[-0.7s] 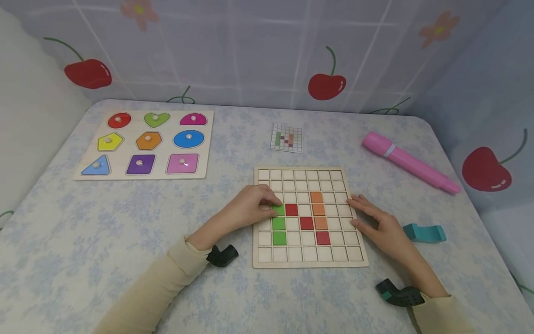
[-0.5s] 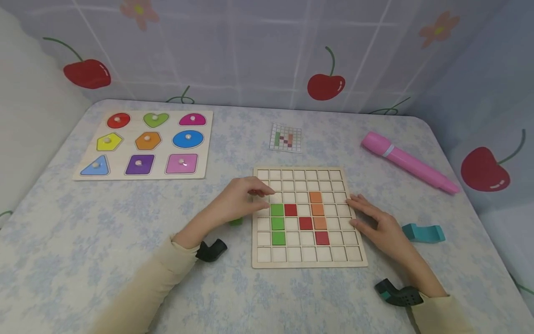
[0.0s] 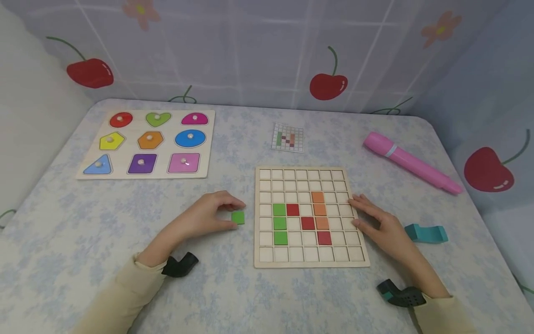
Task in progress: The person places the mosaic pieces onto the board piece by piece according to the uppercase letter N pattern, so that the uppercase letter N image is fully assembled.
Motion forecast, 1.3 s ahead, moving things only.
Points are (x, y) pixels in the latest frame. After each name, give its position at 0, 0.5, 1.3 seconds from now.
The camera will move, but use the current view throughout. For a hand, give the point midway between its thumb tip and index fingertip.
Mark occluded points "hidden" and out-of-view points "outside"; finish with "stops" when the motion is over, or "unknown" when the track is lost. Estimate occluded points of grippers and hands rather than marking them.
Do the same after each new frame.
green square mosaic tile: (238, 217) (243, 209) (279, 196)
left hand: (244, 217) (249, 209) (285, 196)

